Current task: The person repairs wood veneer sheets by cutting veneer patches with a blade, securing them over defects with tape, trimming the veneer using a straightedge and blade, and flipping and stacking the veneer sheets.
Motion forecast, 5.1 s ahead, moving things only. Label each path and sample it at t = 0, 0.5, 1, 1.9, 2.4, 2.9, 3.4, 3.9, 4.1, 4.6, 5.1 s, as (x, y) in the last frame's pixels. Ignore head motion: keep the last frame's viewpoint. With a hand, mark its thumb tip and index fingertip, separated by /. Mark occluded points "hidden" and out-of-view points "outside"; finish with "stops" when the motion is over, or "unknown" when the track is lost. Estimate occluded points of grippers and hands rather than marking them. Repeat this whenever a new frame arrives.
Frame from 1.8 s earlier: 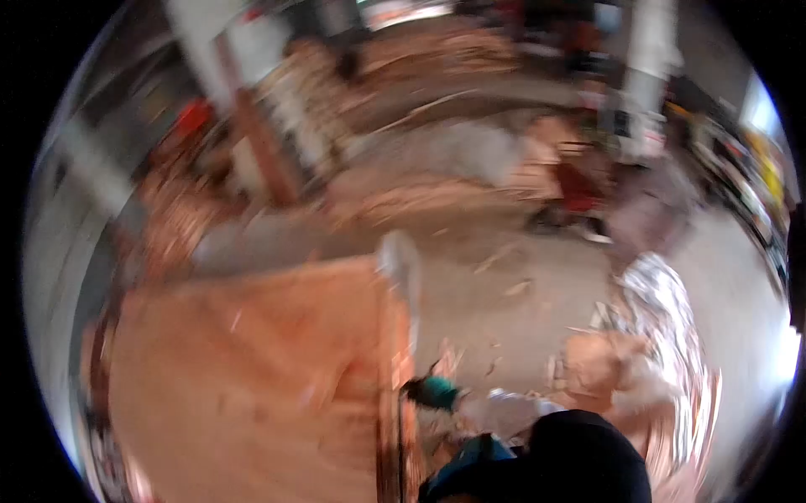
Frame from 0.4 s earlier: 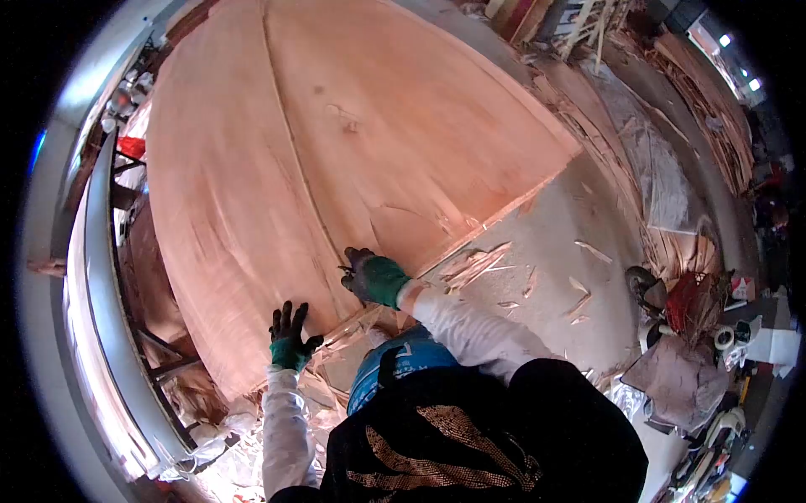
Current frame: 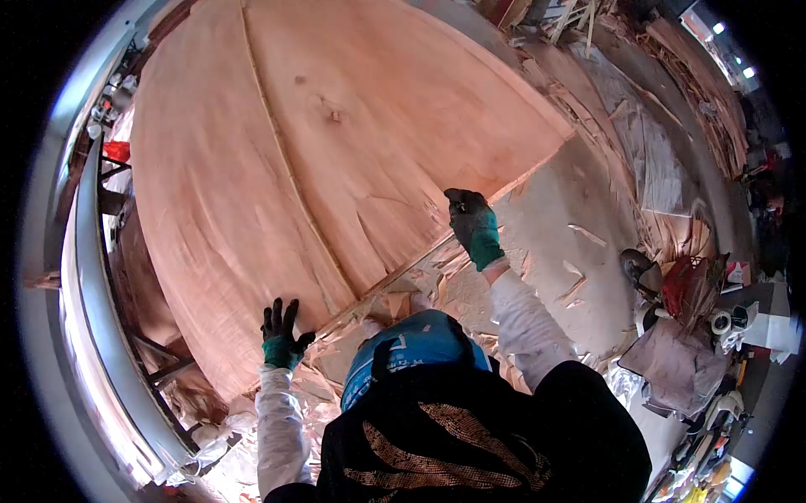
long bamboo stick: (280, 151) (280, 151) (280, 151) (208, 178) (140, 282) (150, 243) (170, 214) (179, 212) (183, 214) (180, 213) (182, 193)
slim utility knife: (451, 201) (462, 206) (434, 217) (334, 253) (247, 311) hidden hidden hidden hidden hidden (341, 198)
narrow veneer strip: hidden hidden hidden hidden hidden (298, 252) (315, 231) (257, 273) (263, 317) (378, 376) (360, 397)
left hand: (311, 337)/(294, 302) (310, 338)/(295, 302) (313, 339)/(294, 303) (311, 337)/(292, 303) (261, 343)/(253, 325) (246, 346)/(227, 327) stops
right hand: (452, 204)/(447, 195) (465, 209)/(458, 202) (444, 224)/(433, 208) (332, 267)/(328, 248) (241, 327)/(244, 304) (313, 309)/(333, 285) (352, 287)/(365, 278) (356, 310)/(350, 302) (371, 343)/(365, 336) (459, 417)/(465, 413) (335, 215)/(344, 203)

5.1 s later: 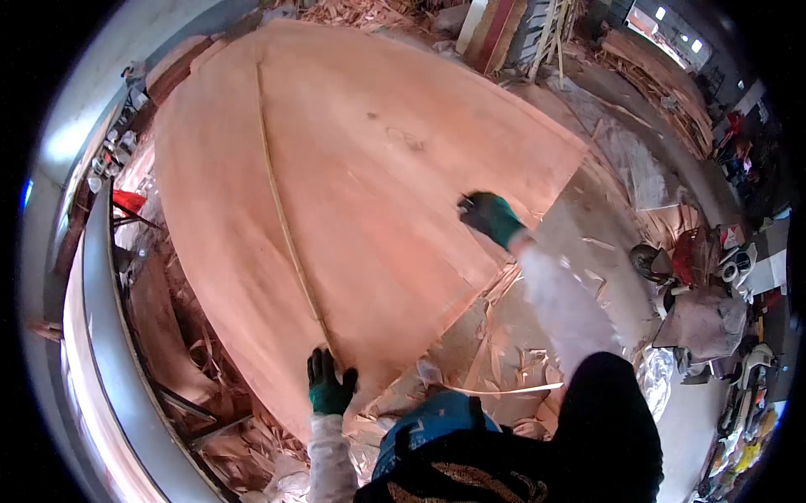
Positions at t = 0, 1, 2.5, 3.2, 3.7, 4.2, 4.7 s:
long bamboo stick: (277, 201) (273, 206) hidden (242, 188) (242, 188) hidden hidden
slim utility knife: (465, 201) (433, 145) (358, 355) (319, 348) (145, 282) (112, 316) (87, 338)
left hand: (353, 372)/(326, 351) (354, 371)/(329, 350) (213, 498)/(203, 497) outside (222, 497)/(228, 502) (186, 487)/(192, 492) (141, 442)/(147, 446)
right hand: (463, 215)/(465, 207) (426, 151)/(433, 152) (332, 340)/(334, 313) (315, 352)/(327, 354) (146, 282)/(145, 283) (113, 318)/(115, 320) (89, 334)/(87, 338)

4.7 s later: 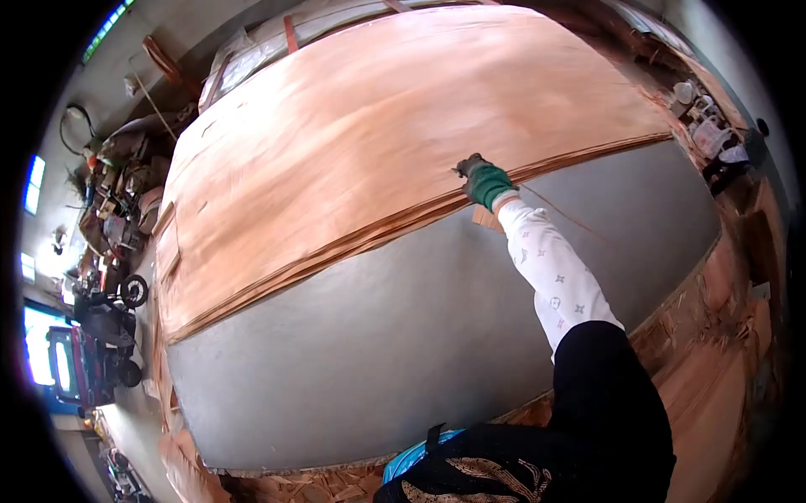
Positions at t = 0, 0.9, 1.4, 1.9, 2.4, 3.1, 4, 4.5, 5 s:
slim utility knife: (460, 171) (467, 145) (533, 168) (553, 127) (541, 207) hidden (590, 386) (644, 387) (688, 385)
large cracked veneer sheet: (359, 132) (369, 115) (402, 109) (423, 101) (437, 120) hidden (489, 227) (508, 182) (508, 182)
left hand: (229, 455)/(228, 456) (316, 271)/(332, 266) (286, 224)/(292, 217) (260, 221)/(273, 215) (296, 275)/(297, 275) unknown
right hand: (469, 187)/(462, 171) (472, 141)/(474, 140) (535, 152)/(532, 144) (539, 124)/(536, 120) (537, 184)/(532, 178) unknown

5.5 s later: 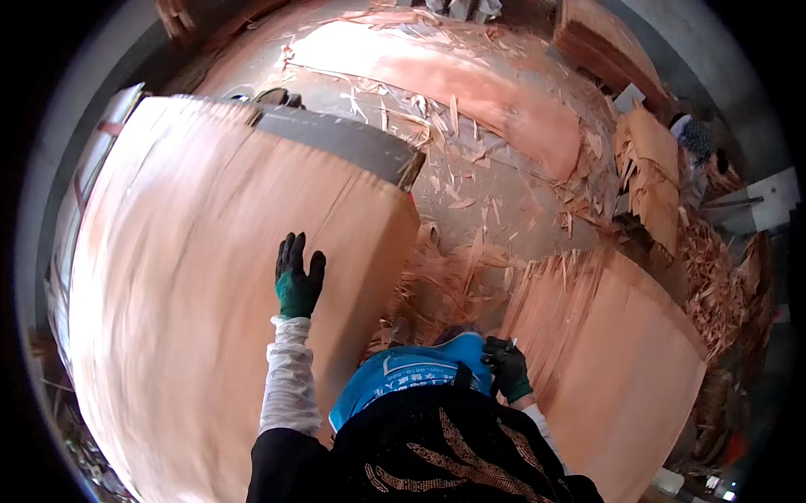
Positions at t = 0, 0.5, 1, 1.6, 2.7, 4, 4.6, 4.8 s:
slim utility knife: (510, 346) (565, 223) (513, 109) (453, 75) (356, 59) hidden hidden (318, 26)
long white tape strip: hidden hidden hidden (363, 83) (323, 79) (307, 118) (324, 91) (330, 81)
left hand: (317, 256)/(299, 236) (350, 122)/(340, 112) (384, 121)/(382, 122) (374, 88)/(371, 90) (360, 41)/(340, 35) (291, 90)/(273, 95) (299, 40)/(278, 44) (304, 42)/(291, 40)
right hand: (494, 352)/(488, 342) (556, 202)/(549, 198) (483, 102)/(474, 98) (448, 73)/(445, 77) (362, 56)/(359, 60) (271, 85)/(271, 87) (309, 25)/(312, 24) (304, 37)/(301, 39)

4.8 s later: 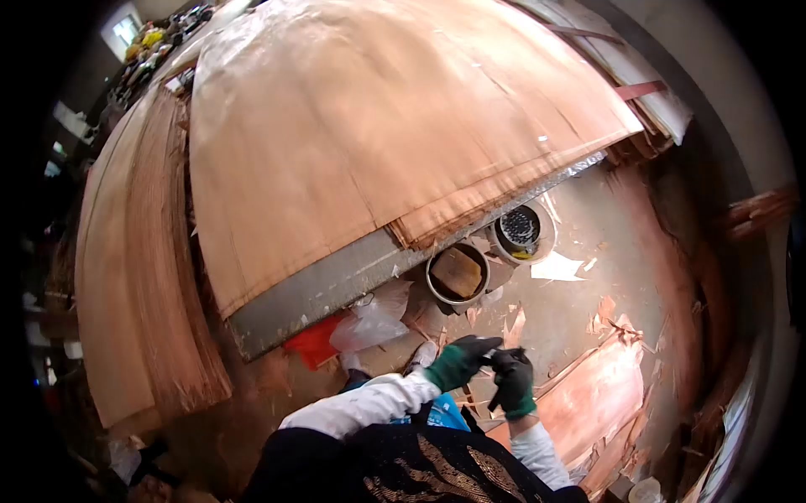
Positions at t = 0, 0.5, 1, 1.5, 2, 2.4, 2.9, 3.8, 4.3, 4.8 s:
slim utility knife: (495, 396) (384, 366) (295, 331) (237, 302) (246, 303) (254, 305) (252, 310) (252, 264) (255, 254) hidden
long white tape strip: (330, 343) (311, 380) (217, 360) (221, 286) (220, 276) (215, 300) (217, 292) (211, 258) (179, 272) (154, 322)
left hand: (484, 361)/(500, 344) (300, 372)/(313, 368) (209, 361)/(211, 357) (213, 293)/(216, 291) (224, 279)/(232, 269) (224, 283)/(232, 268) (216, 281)/(223, 272) (210, 242)/(218, 231) (165, 250)/(172, 249) unknown
right hand: (492, 365)/(491, 358) (321, 371)/(325, 353) (226, 343)/(228, 336) (232, 309)/(232, 303) (226, 287)/(222, 269) (240, 288)/(237, 268) (239, 292)/(239, 272) (225, 249)/(233, 234) (221, 249)/(226, 237) unknown

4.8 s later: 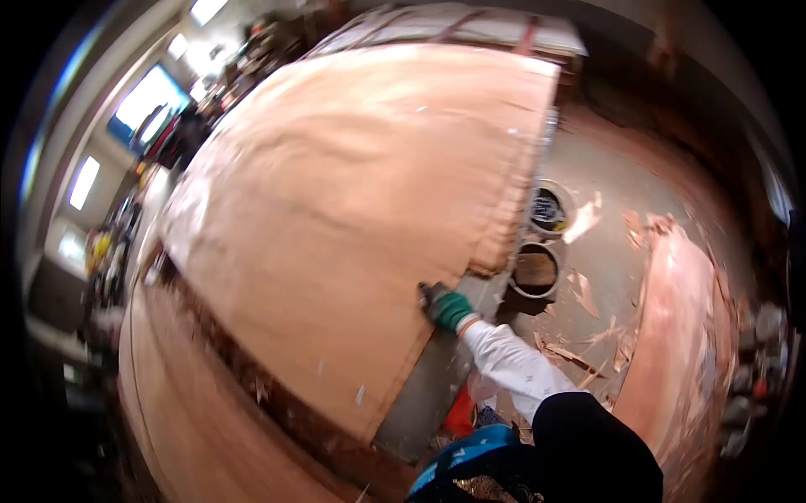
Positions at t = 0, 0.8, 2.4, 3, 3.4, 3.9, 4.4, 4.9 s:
long white tape strip: (318, 473) outside (181, 385) (152, 333) (153, 300) (182, 286) (174, 288) (175, 310)

